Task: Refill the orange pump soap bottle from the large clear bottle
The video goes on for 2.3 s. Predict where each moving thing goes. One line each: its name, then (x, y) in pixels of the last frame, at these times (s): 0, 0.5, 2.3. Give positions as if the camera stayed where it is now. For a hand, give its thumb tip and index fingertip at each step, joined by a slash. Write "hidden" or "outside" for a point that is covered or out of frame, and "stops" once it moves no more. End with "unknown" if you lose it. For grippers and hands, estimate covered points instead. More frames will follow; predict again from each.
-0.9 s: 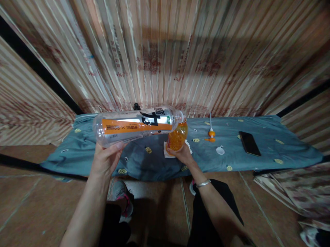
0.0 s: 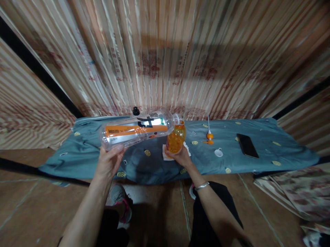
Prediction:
large clear plastic bottle: (139, 130) (144, 137) hidden
left hand: (125, 144)/(118, 128) (135, 154)/(122, 138) unknown

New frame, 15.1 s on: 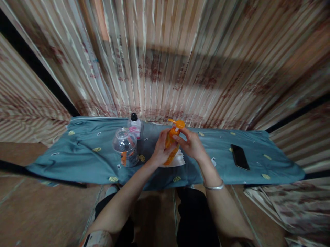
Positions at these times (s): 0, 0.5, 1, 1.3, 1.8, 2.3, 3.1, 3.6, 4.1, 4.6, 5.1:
right hand: (170, 136)/(168, 130) (174, 137)/(171, 134) (171, 137)/(170, 131) (169, 135)/(169, 131) (167, 135)/(170, 136) (168, 138)/(171, 132) (172, 138)/(171, 134) (170, 135)/(174, 135) (171, 136)/(168, 132) stops

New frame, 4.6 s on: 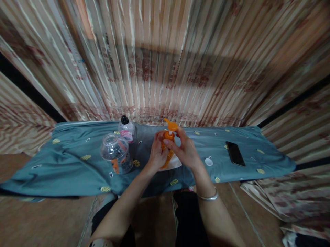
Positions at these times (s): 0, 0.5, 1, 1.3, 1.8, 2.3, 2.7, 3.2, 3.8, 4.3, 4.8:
orange soap bottle: (167, 149) (167, 148) (167, 148) (167, 148) (165, 147) (156, 145) (156, 149) (159, 150) (160, 150) (164, 153) (161, 149)
orange pump head: (172, 129) (171, 129) (172, 129) (170, 130) (167, 128) (152, 122) (153, 127) (162, 129) (164, 129) (170, 134) (166, 126)
white paper tissue: (174, 163) (174, 163) (174, 163) (174, 163) (174, 163) (169, 164) (175, 161) (195, 148) (189, 144) (194, 149) (177, 144)
left hand: (170, 142)/(168, 133) (170, 142)/(168, 134) (170, 143)/(167, 133) (170, 145)/(166, 134) (175, 153)/(160, 131) (166, 149)/(154, 133) (164, 152)/(153, 136) (165, 158)/(158, 140) (170, 157)/(160, 137) (170, 163)/(164, 143) (156, 150)/(153, 144)
right hand: (162, 138)/(164, 133) (161, 141)/(164, 132) (162, 139)/(163, 132) (161, 139)/(164, 133) (171, 148)/(170, 140) (167, 158)/(167, 161) (164, 151)/(170, 157) (169, 141)/(163, 137) (166, 144)/(162, 135) (177, 140)/(166, 138) (173, 141)/(168, 136)

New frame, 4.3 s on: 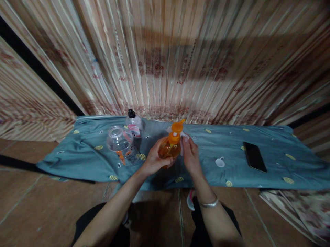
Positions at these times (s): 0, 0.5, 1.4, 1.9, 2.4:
orange pump head: (177, 130) (172, 121) (172, 126) (169, 130) (175, 129)
left hand: (175, 159)/(170, 138) (161, 145)/(158, 139) (175, 158)/(159, 133) (177, 165)/(161, 129) (176, 162)/(169, 136)
right hand: (183, 136)/(172, 133) (179, 136)/(174, 131) (167, 139)/(164, 140) (174, 137)/(166, 134) (174, 125)/(173, 137)

